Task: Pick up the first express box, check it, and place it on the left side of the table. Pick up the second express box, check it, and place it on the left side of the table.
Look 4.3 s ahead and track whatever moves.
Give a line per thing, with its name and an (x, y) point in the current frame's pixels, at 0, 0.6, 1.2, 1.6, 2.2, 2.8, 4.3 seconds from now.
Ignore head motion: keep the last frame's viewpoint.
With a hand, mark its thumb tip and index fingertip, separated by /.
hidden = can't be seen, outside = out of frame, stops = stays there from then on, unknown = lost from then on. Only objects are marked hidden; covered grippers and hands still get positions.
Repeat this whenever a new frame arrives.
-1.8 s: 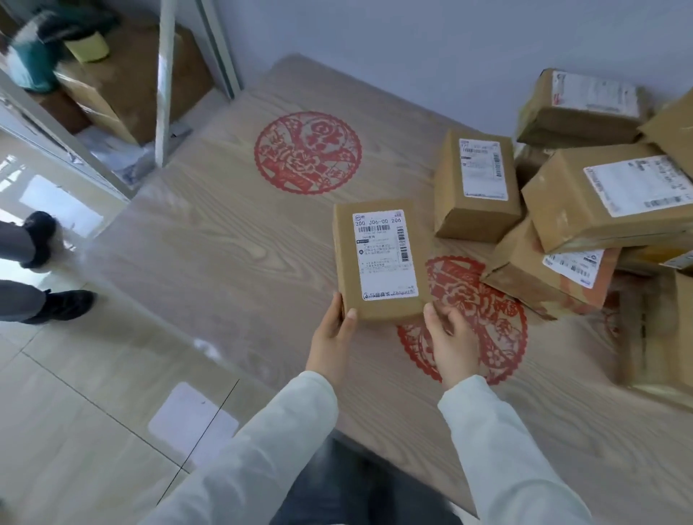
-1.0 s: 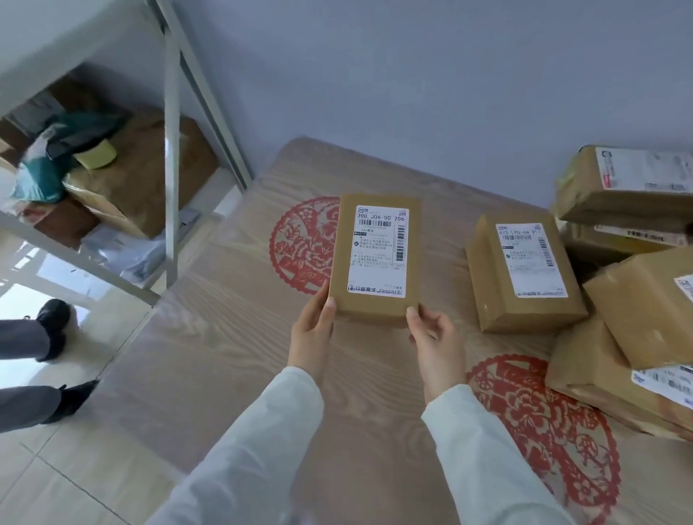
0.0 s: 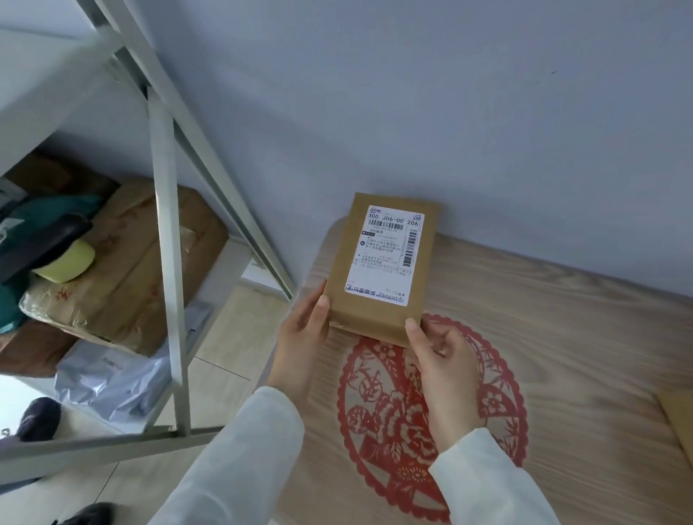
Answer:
brown cardboard box with white shipping label: (383, 265) (389, 250) (390, 247) (380, 249) stops
left hand: (328, 295)/(340, 281) (335, 270)/(343, 261) (333, 262)/(332, 251) (397, 376)/(373, 349) outside outside unknown
right hand: (407, 320)/(413, 324) (409, 293)/(413, 301) (415, 291)/(423, 290) (520, 394)/(523, 374) outside unknown

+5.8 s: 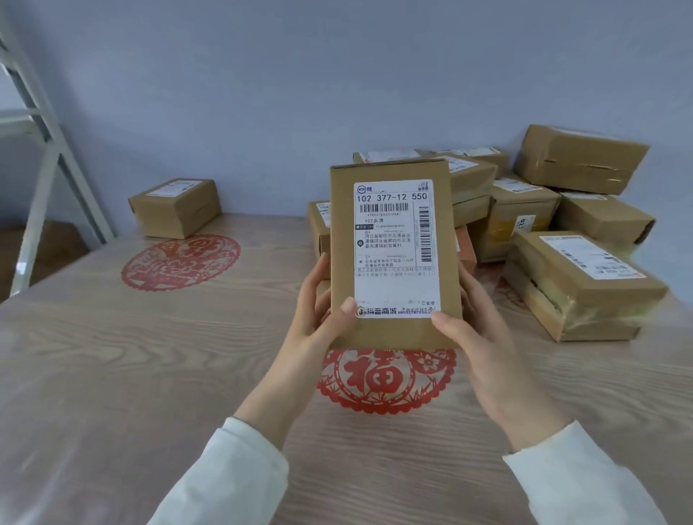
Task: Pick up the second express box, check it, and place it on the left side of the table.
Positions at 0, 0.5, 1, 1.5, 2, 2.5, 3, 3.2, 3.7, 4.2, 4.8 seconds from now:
brown cardboard box with white shipping label: (394, 254) (405, 313) (419, 322) (416, 353) (400, 357) (403, 361) (404, 350) (408, 337) (413, 319) (420, 339) (414, 328)
left hand: (358, 305)/(331, 251) (382, 416)/(323, 286) (405, 405)/(361, 293) (411, 398)/(360, 294) (402, 355)/(344, 283) (394, 357)/(343, 264) (394, 342)/(346, 251) (382, 307)/(344, 244) (391, 353)/(353, 267) (402, 359)/(352, 270) (369, 323)/(356, 266)
right hand: (416, 314)/(449, 250) (414, 414)/(459, 312) (444, 422)/(475, 308) (429, 368)/(454, 312) (421, 368)/(438, 307) (423, 359)/(445, 290) (424, 358)/(468, 275) (415, 365)/(475, 265) (432, 372)/(464, 283) (438, 357)/(477, 278) (431, 367)/(484, 291)

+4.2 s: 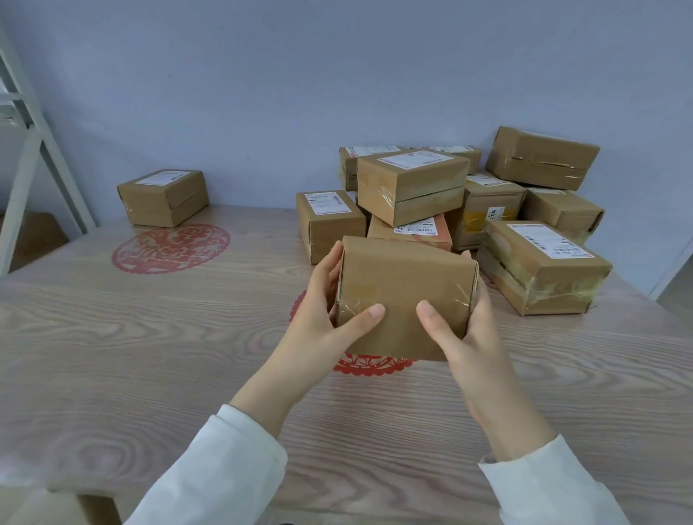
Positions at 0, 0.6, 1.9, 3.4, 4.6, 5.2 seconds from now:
brown cardboard box with white shipping label: (405, 299) (401, 286) (402, 296) (384, 324) (403, 290) (402, 274)
left hand: (391, 308)/(347, 241) (364, 273)/(351, 233) (378, 326)/(347, 244) (356, 290)/(330, 237) (376, 266)/(360, 237) (380, 299)/(345, 226)
right hand: (421, 306)/(454, 245) (415, 314)/(459, 253) (413, 328)/(439, 266) (406, 295)/(435, 260) (436, 293)/(449, 230) (423, 287)/(456, 234)

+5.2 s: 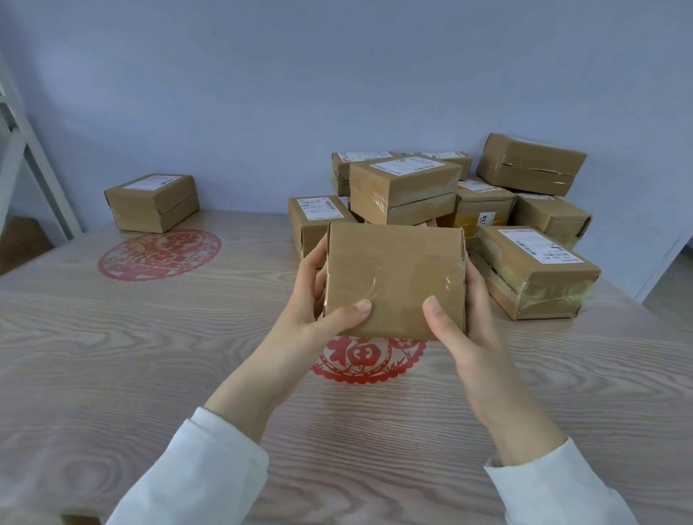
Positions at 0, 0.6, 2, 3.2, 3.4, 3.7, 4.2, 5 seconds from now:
brown cardboard box with white shipping label: (395, 281) (395, 305) (395, 282) (393, 282) (392, 281) (387, 283) (377, 295) (396, 292)
left hand: (374, 308)/(338, 233) (379, 292)/(338, 250) (414, 358)/(337, 257) (383, 314)/(330, 244) (383, 316)/(339, 258) (376, 326)/(340, 276) (361, 321)/(340, 304) (380, 355)/(355, 272)
right hand: (417, 295)/(449, 241) (429, 305)/(449, 250) (464, 295)/(431, 291) (400, 319)/(420, 281) (412, 326)/(418, 285) (410, 332)/(414, 303) (390, 347)/(404, 316) (404, 360)/(423, 293)

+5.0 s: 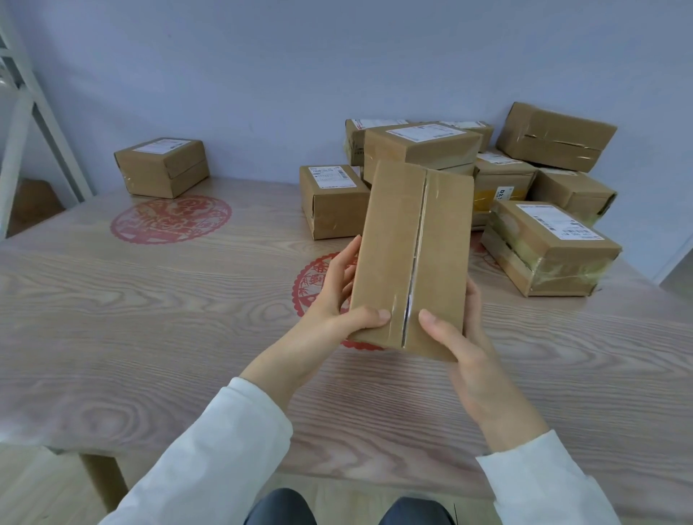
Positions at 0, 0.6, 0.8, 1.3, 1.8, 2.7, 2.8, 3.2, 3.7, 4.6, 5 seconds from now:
brown cardboard box with white shipping label: (412, 258) (412, 273) (403, 276) (406, 290) (411, 303) (415, 318) (413, 316) (411, 301) (426, 273) (408, 259) (404, 279)
left hand: (394, 319)/(370, 237) (403, 308)/(365, 236) (394, 300)/(361, 238) (398, 296)/(363, 238) (405, 292)/(367, 223) (412, 277)/(371, 201) (413, 278)/(372, 199) (416, 278)/(379, 193) (431, 269)/(380, 213) (408, 298)/(360, 213) (409, 286)/(359, 214)
right hand: (418, 324)/(438, 262) (417, 304)/(435, 261) (399, 300)/(429, 258) (404, 293)/(436, 251) (420, 288)/(436, 243) (433, 257)/(445, 223) (442, 258)/(447, 225) (447, 275)/(456, 214) (439, 265)/(481, 199) (415, 291)/(451, 225) (418, 292)/(446, 231)

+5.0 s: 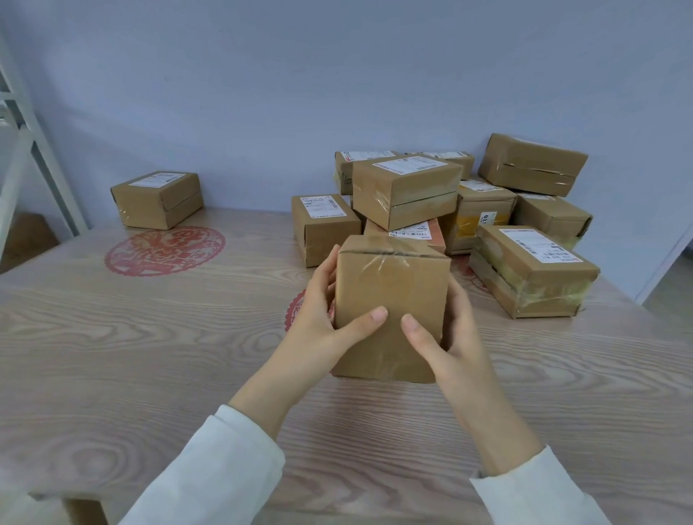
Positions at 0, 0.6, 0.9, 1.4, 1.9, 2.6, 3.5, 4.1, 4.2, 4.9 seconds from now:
brown cardboard box with white shipping label: (391, 308) (394, 288) (394, 279) (398, 273) (395, 281) (394, 302) (405, 327) (404, 333) (406, 330) (402, 305)
left hand: (394, 316)/(347, 246) (380, 300)/(354, 247) (365, 283)/(362, 254) (373, 322)/(357, 256) (384, 326)/(347, 251) (388, 328)/(351, 251) (400, 326)/(366, 255) (398, 306)/(359, 240) (401, 313)/(359, 234) (411, 305)/(353, 221)
right hand: (403, 322)/(429, 261) (404, 327)/(435, 262) (395, 330)/(437, 256) (415, 343)/(436, 258) (408, 349)/(435, 270) (406, 344)/(428, 261) (424, 311)/(441, 252) (421, 309)/(440, 245) (431, 301)/(441, 241) (431, 291)/(429, 250)

